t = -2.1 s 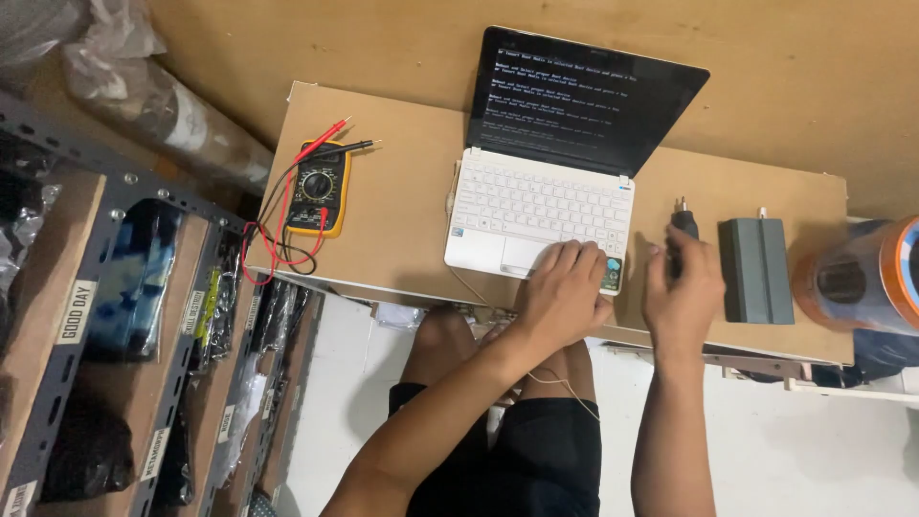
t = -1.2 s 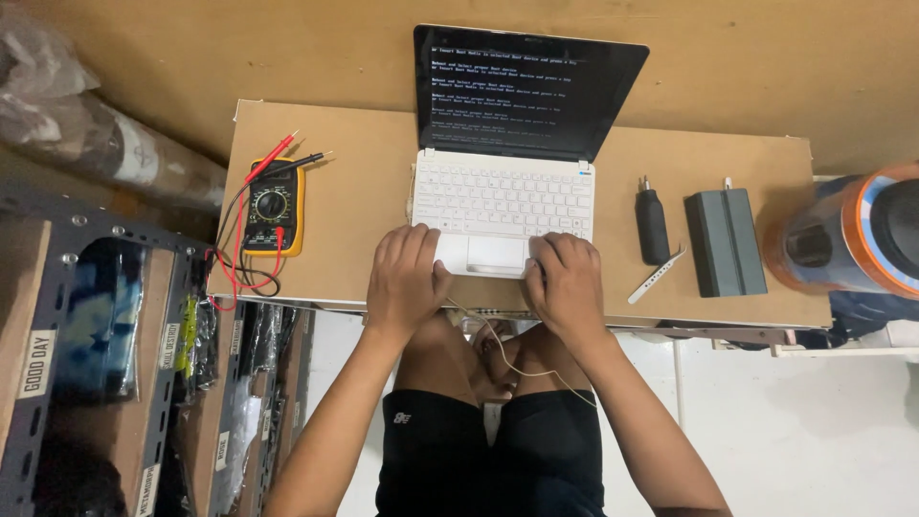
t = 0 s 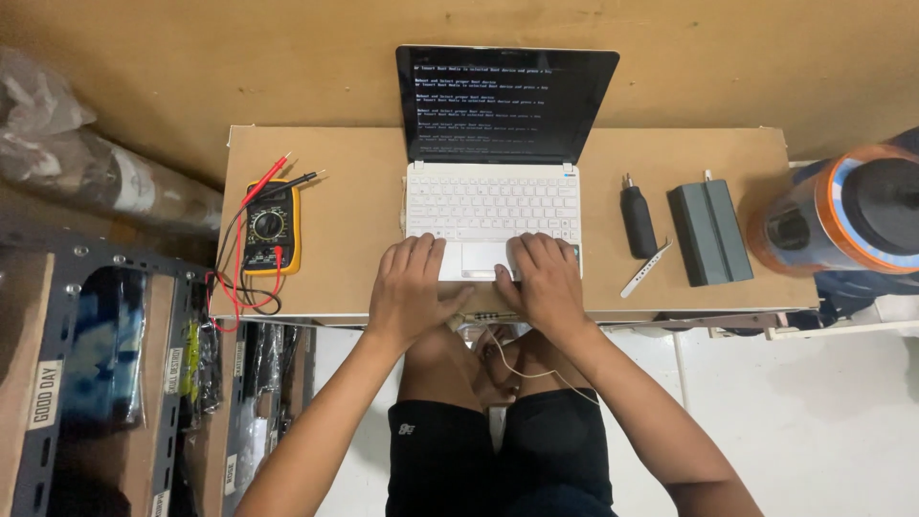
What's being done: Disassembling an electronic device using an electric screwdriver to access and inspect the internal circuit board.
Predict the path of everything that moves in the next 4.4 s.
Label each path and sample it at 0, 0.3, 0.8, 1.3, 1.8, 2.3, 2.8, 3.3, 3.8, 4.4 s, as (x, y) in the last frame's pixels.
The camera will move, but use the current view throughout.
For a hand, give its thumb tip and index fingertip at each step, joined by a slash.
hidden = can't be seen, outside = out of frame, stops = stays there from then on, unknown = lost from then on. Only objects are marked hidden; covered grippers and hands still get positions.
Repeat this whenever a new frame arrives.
left hand: (466, 287)/(443, 242) (468, 283)/(441, 241) (462, 272)/(427, 228) (494, 259)/(469, 219) (492, 254)/(465, 219) (493, 256)/(471, 222) (412, 220)/(398, 184) (421, 218)/(412, 181) stops
right hand: (500, 267)/(510, 244) (493, 282)/(511, 245) (515, 257)/(532, 228) (491, 251)/(508, 217) (492, 251)/(509, 218) (496, 251)/(507, 220) (543, 236)/(544, 214) (565, 227)/(575, 201) (572, 203)/(572, 185) (575, 203)/(572, 183)

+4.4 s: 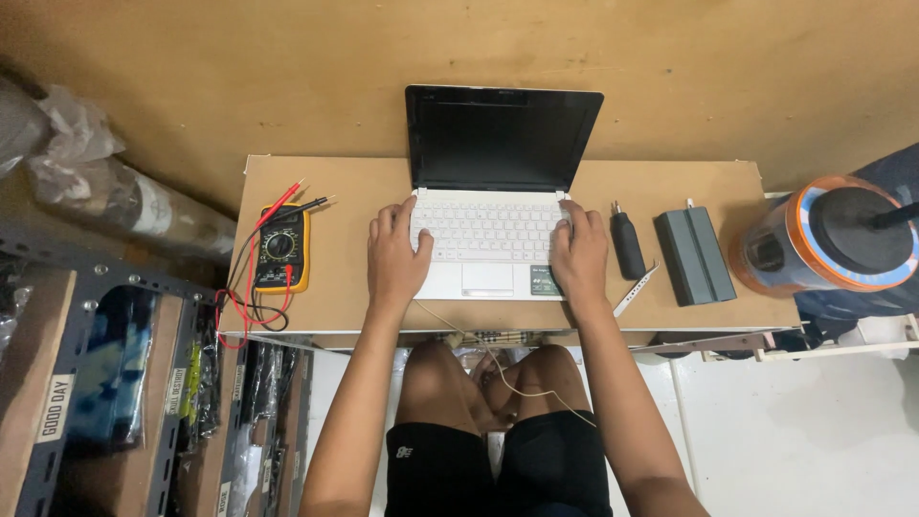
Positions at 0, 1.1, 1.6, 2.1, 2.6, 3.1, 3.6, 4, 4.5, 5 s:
right hand: (566, 222)/(563, 204) (623, 315)/(611, 276) unknown

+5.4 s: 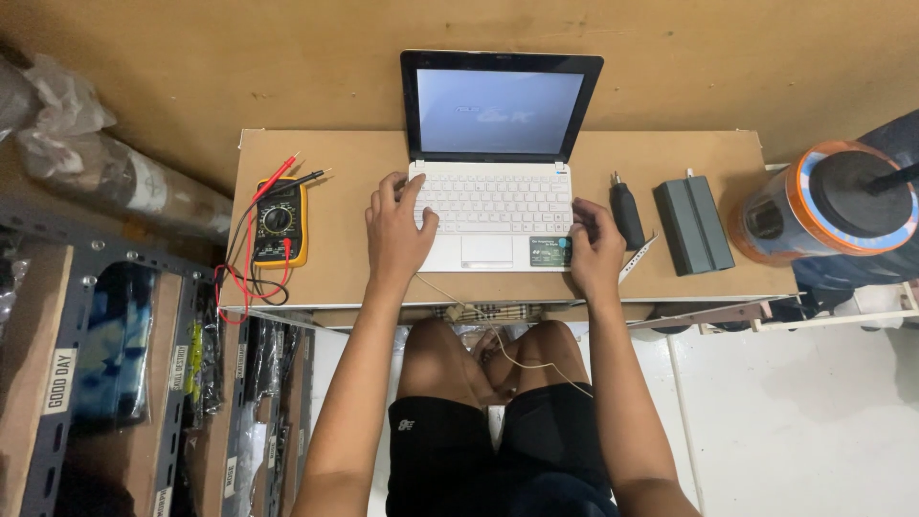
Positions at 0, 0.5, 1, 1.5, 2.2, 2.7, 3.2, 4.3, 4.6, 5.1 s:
right hand: (578, 227)/(576, 202) (578, 227)/(576, 203) (577, 227)/(576, 203) (578, 226)/(577, 204) (567, 243)/(563, 225) (556, 244)/(550, 228) (555, 245)/(547, 230) (567, 243)/(561, 227) (561, 242)/(557, 223) (558, 241)/(558, 221)

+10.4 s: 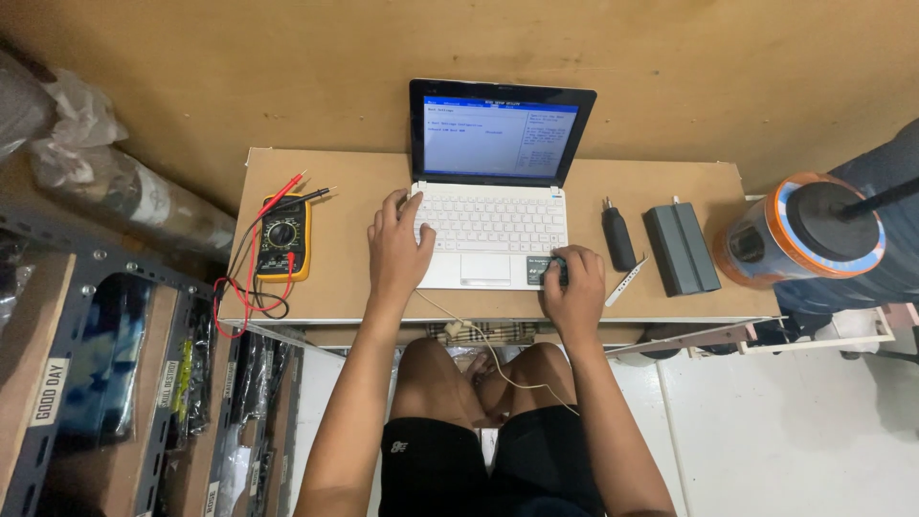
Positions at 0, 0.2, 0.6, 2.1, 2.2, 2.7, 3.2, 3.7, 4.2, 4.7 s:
left hand: (424, 229)/(420, 197) (424, 228)/(420, 198) (424, 227)/(421, 197) (425, 228)/(420, 198) (425, 228)/(421, 197) (425, 229)/(421, 198) (424, 228)/(420, 198) (424, 227)/(419, 197) (404, 222)/(400, 190) (397, 204)/(403, 187)
right hand: (557, 263)/(554, 254) (554, 263)/(551, 249) (546, 263)/(541, 249) (549, 264)/(547, 251) (549, 264)/(547, 251) (548, 264)/(546, 251) (556, 247)/(556, 232) (558, 214)/(560, 197) (559, 215)/(557, 201) (563, 165)/(565, 133)

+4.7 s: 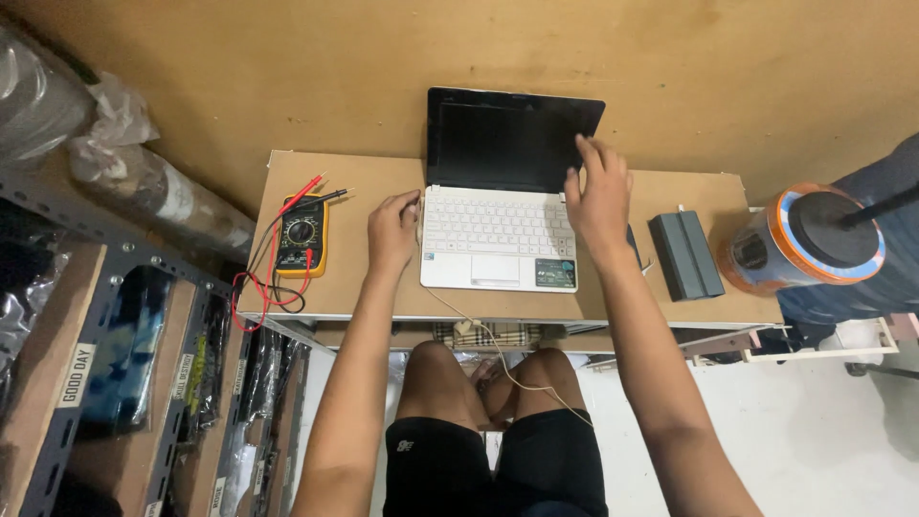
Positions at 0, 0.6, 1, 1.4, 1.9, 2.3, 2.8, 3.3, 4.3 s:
white ASUS netbook laptop: (500, 221) (499, 222) (497, 230) (501, 238) (501, 242) (501, 242) (501, 240) (497, 244) (506, 234)
thin cream charging cable: (497, 346) (496, 345) (497, 346) (495, 330) (447, 356) (499, 419) (613, 440) hidden hidden
left hand: (411, 208)/(418, 191) (418, 203)/(425, 199) (414, 205)/(417, 200) (389, 216)/(393, 212) (369, 292)/(367, 282) (436, 374)/(432, 368) (462, 269)/(410, 238) (473, 267)/(432, 235) (470, 264)/(421, 233)
right hand: (572, 173)/(575, 142) (551, 110)/(541, 104) (552, 188)/(548, 184) (536, 288)/(529, 284) (492, 352)/(478, 338) (554, 420)/(565, 438) (621, 457)/(613, 461) (575, 373)/(577, 365) (538, 308)/(542, 313)

